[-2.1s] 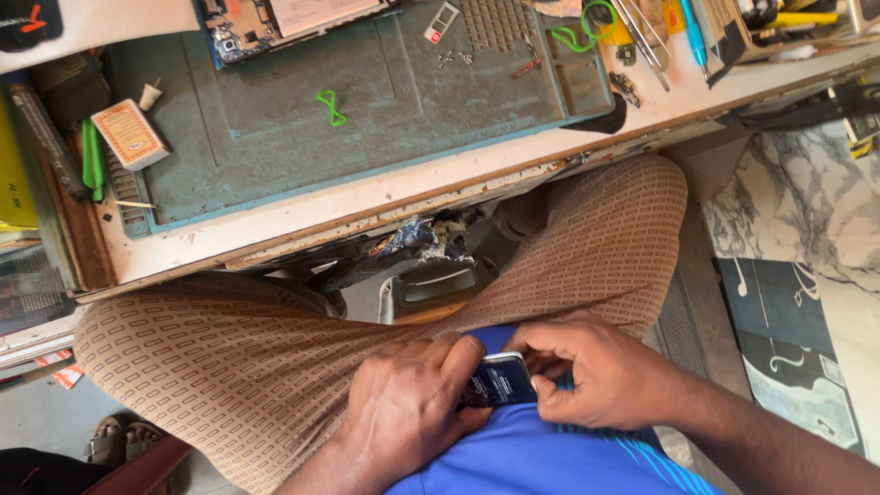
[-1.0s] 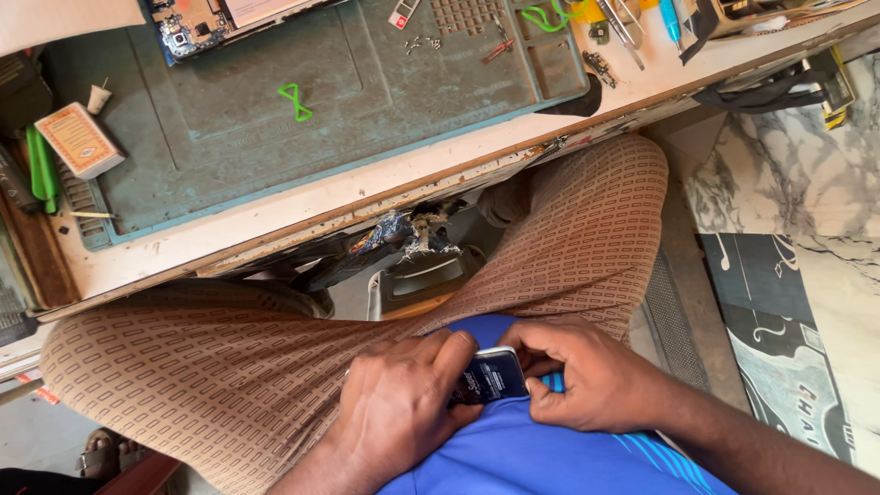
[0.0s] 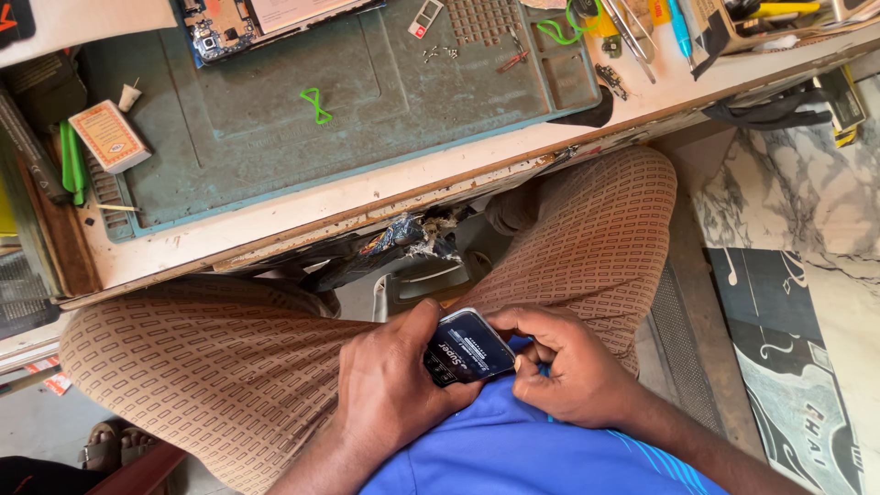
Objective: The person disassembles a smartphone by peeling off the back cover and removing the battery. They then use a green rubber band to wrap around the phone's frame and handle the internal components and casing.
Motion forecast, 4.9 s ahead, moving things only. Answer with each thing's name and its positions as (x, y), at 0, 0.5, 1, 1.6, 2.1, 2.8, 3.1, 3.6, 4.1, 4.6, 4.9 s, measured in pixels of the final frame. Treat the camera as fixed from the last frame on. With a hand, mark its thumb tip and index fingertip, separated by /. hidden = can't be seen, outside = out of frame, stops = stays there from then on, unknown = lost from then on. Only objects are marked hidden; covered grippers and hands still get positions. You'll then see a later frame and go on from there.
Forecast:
smartphone body with black screen: (463, 353) (463, 325) (434, 312) (405, 317) (381, 332) (303, 361) (318, 386) (342, 381) (361, 367) (387, 363) (403, 350)
white phone mid-frame: (474, 349) (470, 321) (448, 312) (412, 316) (416, 317) (442, 255) (295, 171) (268, 158) stops
green rubber band: (316, 106) (316, 106) (316, 106) (316, 106) (316, 106) (316, 106) (319, 108) (325, 113) (361, 215) (395, 313) (410, 308)
left hand: (473, 379)/(431, 338) (492, 352)/(438, 314) (461, 315)/(434, 266) (427, 312)/(400, 232) (376, 319)/(396, 240) (255, 354)/(318, 247) (303, 379)/(324, 283) (370, 395)/(376, 307) (400, 396)/(394, 307) (430, 418)/(406, 285) (446, 403)/(418, 300)
right hand: (518, 383)/(483, 333) (522, 343)/(481, 291) (464, 329)/(451, 277) (445, 365)/(440, 338) (456, 333)/(459, 322) (484, 256)/(490, 258) (327, 151)/(348, 143) (337, 111)/(316, 100) (347, 105)/(344, 87) (423, 312)/(420, 292) (434, 312)/(435, 298)

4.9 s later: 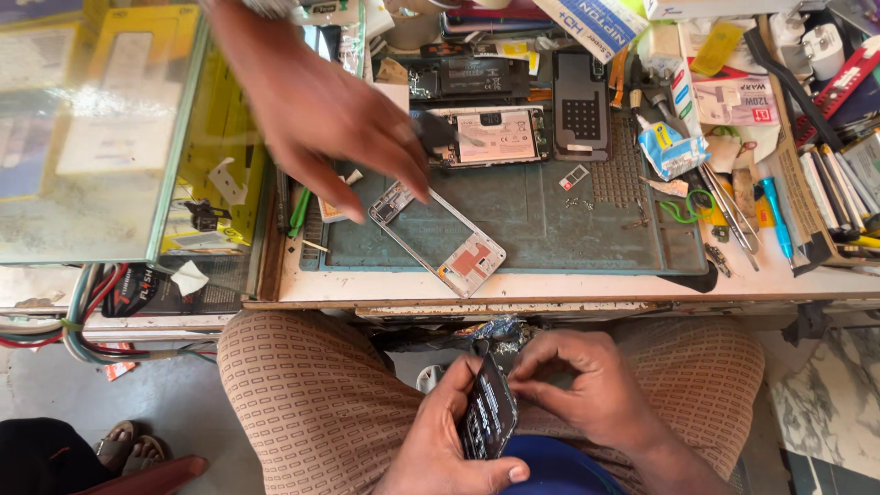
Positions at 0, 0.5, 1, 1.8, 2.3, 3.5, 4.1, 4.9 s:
smartphone body with black screen: (487, 415) (504, 430) (503, 438) (486, 425) (459, 435) (453, 424) (493, 447) (486, 406)
green rubber band: (509, 376) (526, 375) (541, 374) (514, 419) (530, 393) (506, 406) (531, 429) (501, 398)
left hand: (521, 472)/(504, 378) (533, 483)/(523, 389) outside/(526, 415) (510, 457)/(522, 385) (474, 471)/(487, 401) (475, 471)/(475, 389) outside/(505, 402) (498, 450)/(474, 363)
right hand: (518, 390)/(523, 377) (536, 405)/(542, 394) (544, 366)/(544, 363) (534, 476)/(522, 461) (708, 333)/(656, 368) (575, 442)/(596, 434) (597, 447)/(502, 371) (534, 442)/(535, 381)

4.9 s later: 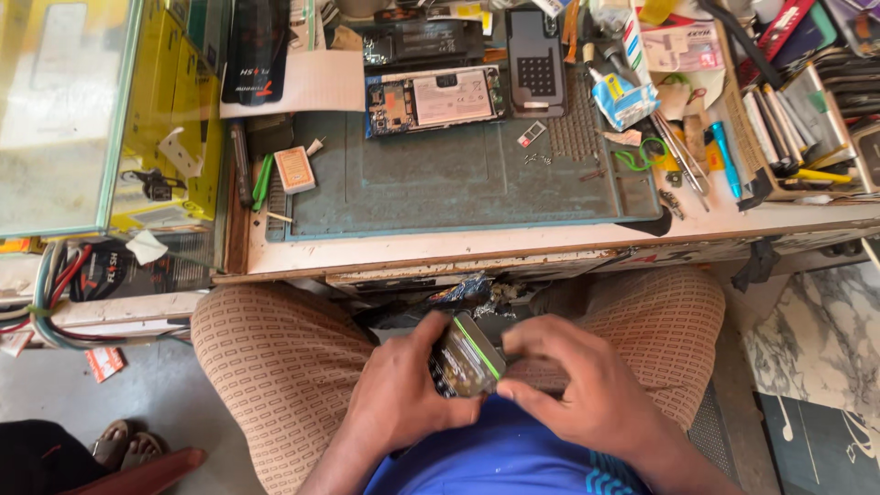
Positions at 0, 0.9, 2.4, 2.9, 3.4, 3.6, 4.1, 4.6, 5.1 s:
smartphone body with black screen: (463, 360) (463, 297) (465, 363) (486, 348) (478, 331) (467, 339) (472, 353) (495, 380) (463, 370)
green rubber band: (476, 349) (522, 330) (465, 419) hidden hidden hidden hidden hidden (458, 413)
green rubber band: (650, 148) (650, 148) (517, 304) (527, 290) (524, 336) (531, 310) (493, 349) (510, 360) (485, 348)
left hand: (476, 401)/(450, 321) (448, 298)/(450, 204) (456, 331)/(514, 311) (509, 350)/(518, 317) (504, 343)/(511, 310) (495, 356)/(502, 316) (480, 385)/(485, 343) (482, 412)/(508, 336) (479, 380)/(514, 339)
right hand: (510, 389)/(508, 331) (519, 315)/(503, 309) (524, 288)/(520, 282) (551, 274)/(531, 275) (588, 365)/(584, 366) (679, 272)/(598, 258) (548, 414)/(557, 393) (595, 351)/(587, 350) (548, 343)/(585, 337)

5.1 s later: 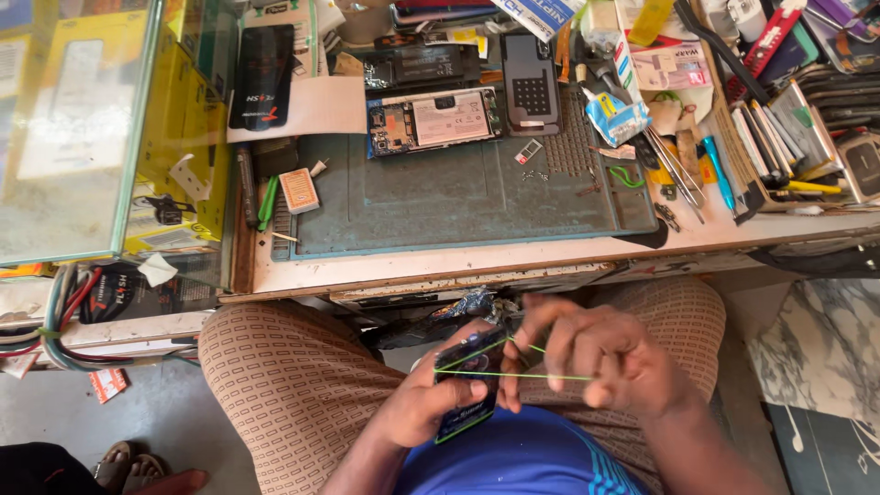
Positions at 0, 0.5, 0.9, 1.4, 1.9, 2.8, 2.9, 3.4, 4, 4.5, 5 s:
smartphone body with black screen: (467, 385) (468, 387) (452, 335) (396, 289) (377, 290) (410, 66) (427, 60) (428, 75) (423, 58) (421, 73) (417, 78)
white phone mid-frame: hidden hidden hidden hidden hidden hidden hidden hidden hidden (28, 131) (79, 140)
green rubber band: (463, 428) (470, 438) (479, 389) (459, 318) (437, 318) (480, 79) (480, 79) (479, 83) (479, 86) hidden hidden
green rubber band: (488, 362) (468, 347) (430, 300) (348, 264) (328, 263) (354, 53) (377, 55) (380, 51) (383, 47) hidden hidden
blue and white screen protector pack: (533, 14) (533, 14) (533, 14) outside outside (380, 79) (372, 91) stops
left hand: (484, 394)/(516, 352) (476, 384)/(509, 354) (452, 314)/(472, 288) (386, 268)/(393, 229) (366, 272)/(376, 234) (367, 75)/(320, 64) (339, 96)/(289, 79) (46, 107)/(57, 44) (348, 165)/(356, 138) (152, 137)/(191, 107) (122, 141)/(170, 111)
right hand: (550, 355)/(585, 348) (517, 341)/(515, 333) (485, 373)/(506, 263) (502, 64)/(522, 54) (522, 20)/(529, 10) (447, 130)/(431, 48) (455, 111)/(439, 39) (453, 115)/(434, 64) (444, 61)/(424, 58) (448, 82)/(442, 53) (451, 112)/(436, 58)

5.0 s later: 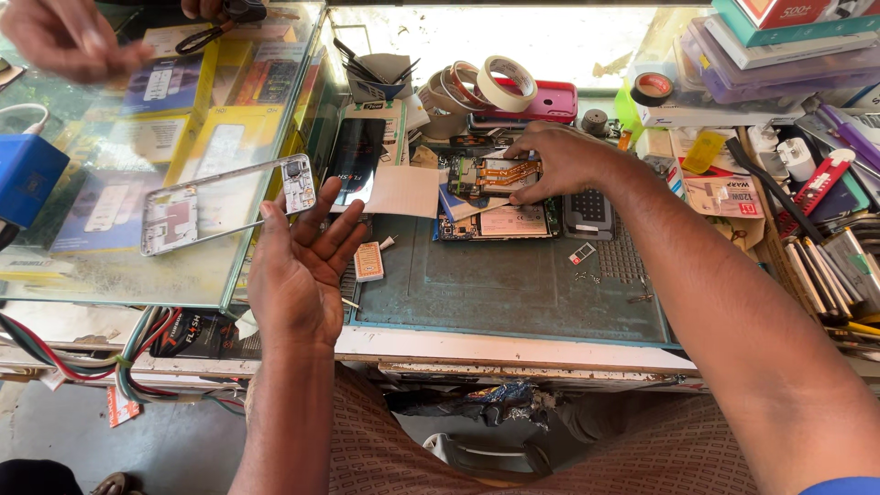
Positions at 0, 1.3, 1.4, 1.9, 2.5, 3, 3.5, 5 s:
white phone mid-frame: (230, 205) (480, 319) (483, 319) (533, 360) (552, 386) (550, 384) (521, 328) (471, 210)
left hand: (259, 208)/(293, 183) (498, 353)/(528, 344) (501, 356)/(531, 347) (542, 408)/(563, 396) (481, 354)/(492, 344) (479, 354)/(488, 337) (450, 307)/(453, 291) (410, 183)/(421, 176)
right hand: (518, 205)/(509, 157) (476, 187)/(467, 141) (485, 212)/(479, 160) (550, 338)/(550, 318) (572, 363)/(566, 343) (571, 364)/(562, 339) (561, 330)/(550, 295) (526, 253)/(549, 182)

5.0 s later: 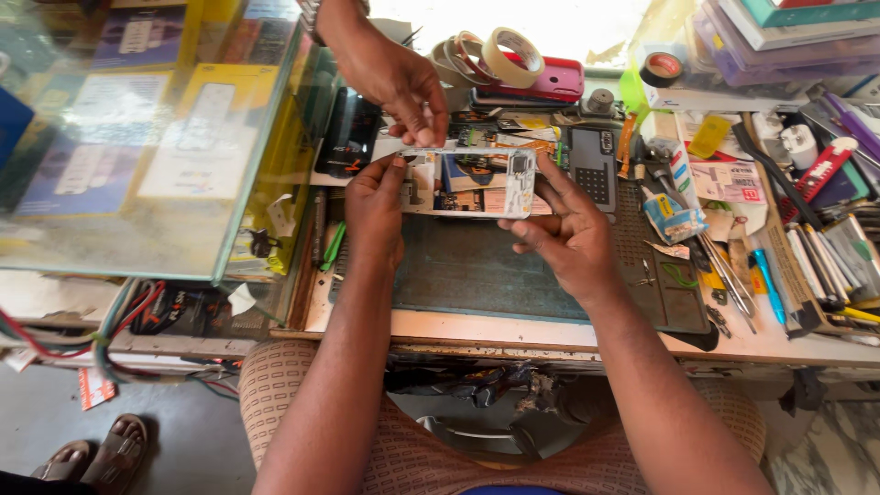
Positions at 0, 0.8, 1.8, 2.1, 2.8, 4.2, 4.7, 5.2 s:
left hand: (400, 157)/(412, 150) (317, 149)/(389, 140) (384, 157)/(412, 160) (384, 159)/(412, 159) (411, 181)/(403, 171) (408, 173)/(406, 167) stops
right hand: (520, 229)/(544, 155) (517, 226)/(522, 181) (518, 226)/(514, 208) (519, 225)/(514, 211) (523, 223)/(520, 211) (517, 226)/(520, 220) stops

